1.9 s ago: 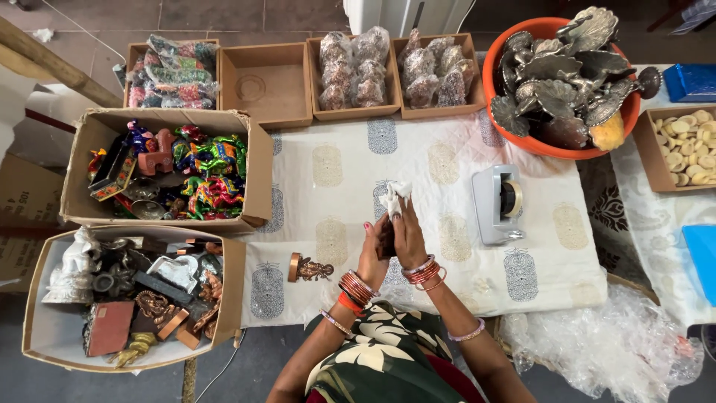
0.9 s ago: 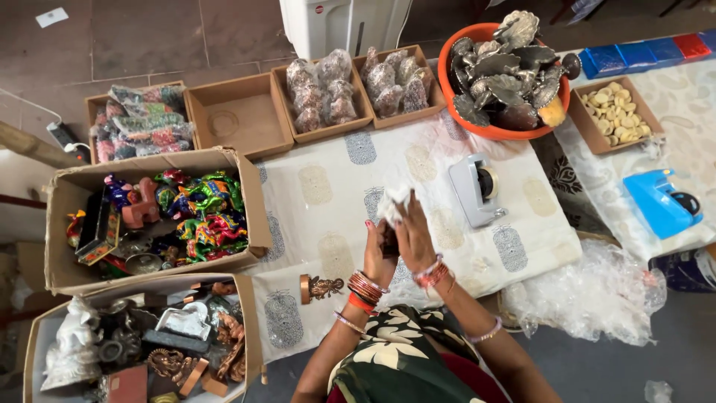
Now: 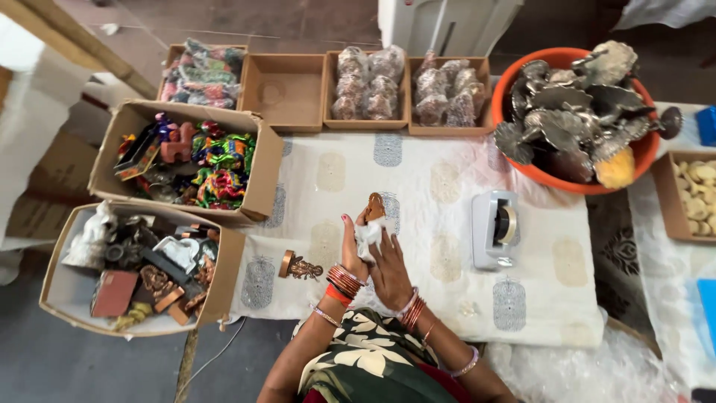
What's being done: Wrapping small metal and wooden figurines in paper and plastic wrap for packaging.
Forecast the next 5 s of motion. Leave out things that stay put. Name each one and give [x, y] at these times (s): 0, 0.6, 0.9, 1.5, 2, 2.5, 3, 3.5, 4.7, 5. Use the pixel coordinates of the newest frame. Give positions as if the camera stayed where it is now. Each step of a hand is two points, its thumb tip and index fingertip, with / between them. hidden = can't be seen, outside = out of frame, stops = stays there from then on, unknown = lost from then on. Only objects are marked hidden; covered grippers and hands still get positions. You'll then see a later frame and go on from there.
copper deity figurine: [373, 217] [383, 216] [371, 234] [361, 219] [363, 234] [381, 232] [375, 240] [362, 233] [360, 236] [356, 238]
white wiping cloth: [368, 237] [382, 230] [375, 217] [354, 232] [369, 217] [387, 206] [386, 257] [378, 248] [351, 258] [367, 247]
left hand: [342, 217]/[370, 206] [353, 219]/[380, 213] [348, 220]/[377, 215] [327, 217]/[360, 214] [337, 216]/[372, 212] [376, 238]/[376, 218] [366, 232]/[359, 216] [351, 229]/[347, 219] [348, 232]/[366, 225] [348, 232]/[360, 219]
right hand: [370, 263]/[369, 235] [384, 252]/[381, 226] [380, 239]/[382, 213] [358, 258]/[354, 230] [371, 242]/[373, 222] [402, 213]/[391, 218] [398, 260]/[381, 251] [393, 256]/[375, 247] [354, 278]/[353, 256] [373, 260]/[369, 252]

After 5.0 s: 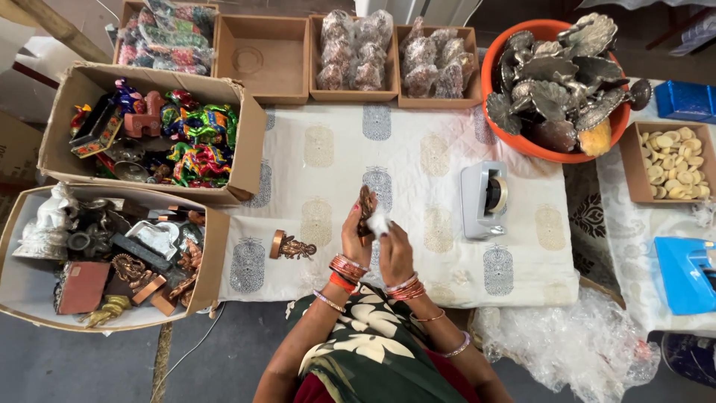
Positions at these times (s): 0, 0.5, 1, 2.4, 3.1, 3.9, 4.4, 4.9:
copper deity figurine: [365, 214] [368, 211] [382, 230] [379, 227] [369, 231] [376, 238] stops
white wiping cloth: [378, 222] [377, 230] [392, 195] [392, 205] [376, 215] [381, 209] [376, 225] [376, 226]
left hand: [357, 208]/[367, 194] [360, 208]/[367, 190] [368, 213]/[389, 214] [368, 212]/[383, 202] [355, 207]/[380, 204] [359, 205]/[388, 206] stops
right hand: [386, 235]/[379, 227] [386, 241]/[382, 227] [396, 212]/[398, 192] [393, 222]/[391, 212] [382, 248]/[377, 224] [383, 230]/[375, 210] [382, 249]/[374, 234] [384, 251]/[375, 236]

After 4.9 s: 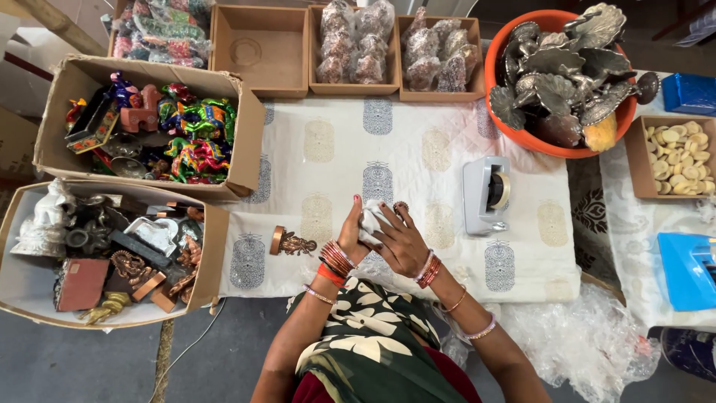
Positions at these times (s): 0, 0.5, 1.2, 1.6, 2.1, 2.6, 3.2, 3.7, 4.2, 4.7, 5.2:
copper deity figurine: [368, 233] [373, 227] [381, 223] [380, 226] [379, 225] [378, 225] [379, 224] [379, 221] [391, 224] [388, 219] [394, 222]
white wiping cloth: [373, 221] [383, 209] [395, 187] [391, 190] [389, 187] [386, 193] [389, 187] [400, 188] [412, 219] [403, 238] [407, 211]
left hand: [355, 196]/[384, 204] [352, 193]/[385, 206] [355, 197]/[387, 203] [353, 199]/[385, 205] [349, 199]/[385, 204] [346, 200]/[380, 204] [344, 203]/[379, 205] [344, 202]/[380, 206] [363, 204]/[394, 208] [382, 215]/[383, 204] [388, 219]/[385, 206]
right hand: [382, 246]/[372, 230] [391, 229]/[385, 218] [402, 205]/[402, 181] [398, 205]/[393, 187] [396, 203]/[392, 181] [393, 209]/[386, 190] [397, 203]/[391, 186] [401, 208]/[398, 209] [433, 213]/[419, 210] [421, 236]/[407, 230] [424, 218]/[406, 206]

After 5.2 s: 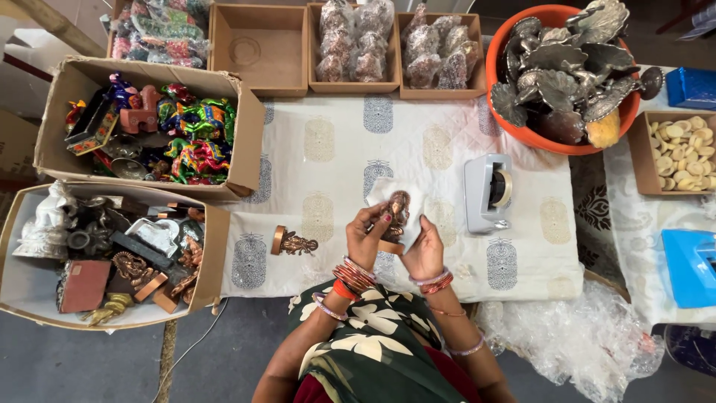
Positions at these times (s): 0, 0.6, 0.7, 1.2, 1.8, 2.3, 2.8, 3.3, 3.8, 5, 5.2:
copper deity figurine: [394, 222] [394, 208] [395, 209] [397, 205] [383, 214] [367, 190] [367, 190] [373, 191] [378, 219] [376, 220] [366, 197]
white wiping cloth: [407, 210] [409, 205] [407, 217] [398, 198] [391, 186] [374, 208] [367, 225] [372, 208] [387, 188] [384, 193] [367, 227]
left hand: [387, 218]/[385, 205] [398, 220]/[387, 195] [395, 220]/[387, 195] [402, 225]/[393, 192] [376, 205]/[380, 188] [355, 196]/[377, 192] [354, 192]/[373, 178] [358, 197]/[381, 192] [371, 202]/[391, 200] [372, 204]/[390, 198] [350, 197]/[371, 189]
right hand: [424, 217]/[406, 206] [422, 211]/[399, 207] [419, 219]/[395, 214] [415, 207]/[396, 200] [388, 219]/[389, 203] [375, 238]/[373, 210] [373, 247]/[367, 222] [377, 234]/[377, 205] [390, 210]/[394, 184] [390, 210]/[391, 186] [368, 248]/[367, 221]

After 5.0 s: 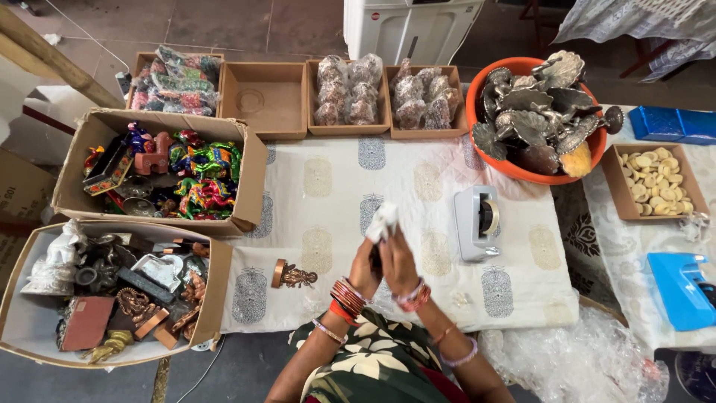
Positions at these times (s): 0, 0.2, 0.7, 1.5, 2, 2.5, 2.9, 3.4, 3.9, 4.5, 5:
copper deity figurine: [375, 249] [365, 226] [363, 225] [371, 225] [374, 228] [373, 230] [369, 233] [369, 235] [363, 229] stops
white wiping cloth: [381, 222] [365, 253] [364, 254] [386, 235] [389, 236] [395, 249] [388, 250] [372, 247] stops
left hand: [371, 233]/[387, 227] [350, 226]/[370, 219] [344, 223]/[366, 209] [360, 222]/[375, 208] [365, 225]/[375, 211] [360, 228]/[370, 215] [368, 234]/[361, 218] [347, 229]/[382, 219] [353, 231]/[370, 212] [349, 231]/[368, 209] [346, 229]/[371, 211]
right hand: [388, 238]/[388, 216] [366, 274]/[365, 249] [368, 271]/[365, 246] [391, 249]/[390, 231] [392, 250]/[389, 232] [403, 249]/[395, 244] [403, 246]/[386, 239] [375, 263]/[372, 241] [372, 266]/[368, 244] [374, 262]/[368, 246] [376, 266]/[373, 248]

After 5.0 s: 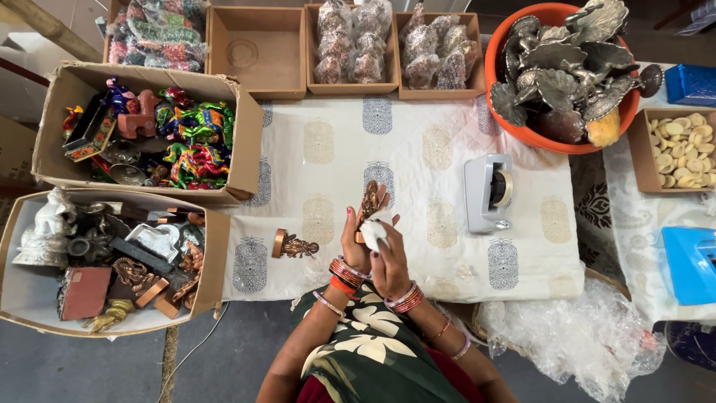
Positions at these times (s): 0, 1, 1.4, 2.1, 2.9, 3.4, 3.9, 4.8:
copper deity figurine: [367, 209] [368, 220] [380, 228] [376, 230] [368, 227] [362, 222] [369, 219] [386, 229]
white wiping cloth: [373, 232] [377, 210] [397, 185] [392, 195] [375, 222] [368, 223] [377, 218] [406, 178]
left hand: [348, 208]/[374, 188] [345, 206]/[376, 192] [349, 209]/[391, 202] [345, 210]/[383, 204] [337, 209]/[379, 193] [331, 206]/[369, 191] [341, 204]/[373, 189] [359, 207]/[395, 200]
right hand: [379, 247]/[375, 228] [384, 228]/[379, 206] [396, 204]/[395, 182] [400, 209]/[397, 189] [380, 242]/[378, 218] [373, 239]/[369, 217] [383, 230]/[387, 207] [407, 193]/[415, 172]

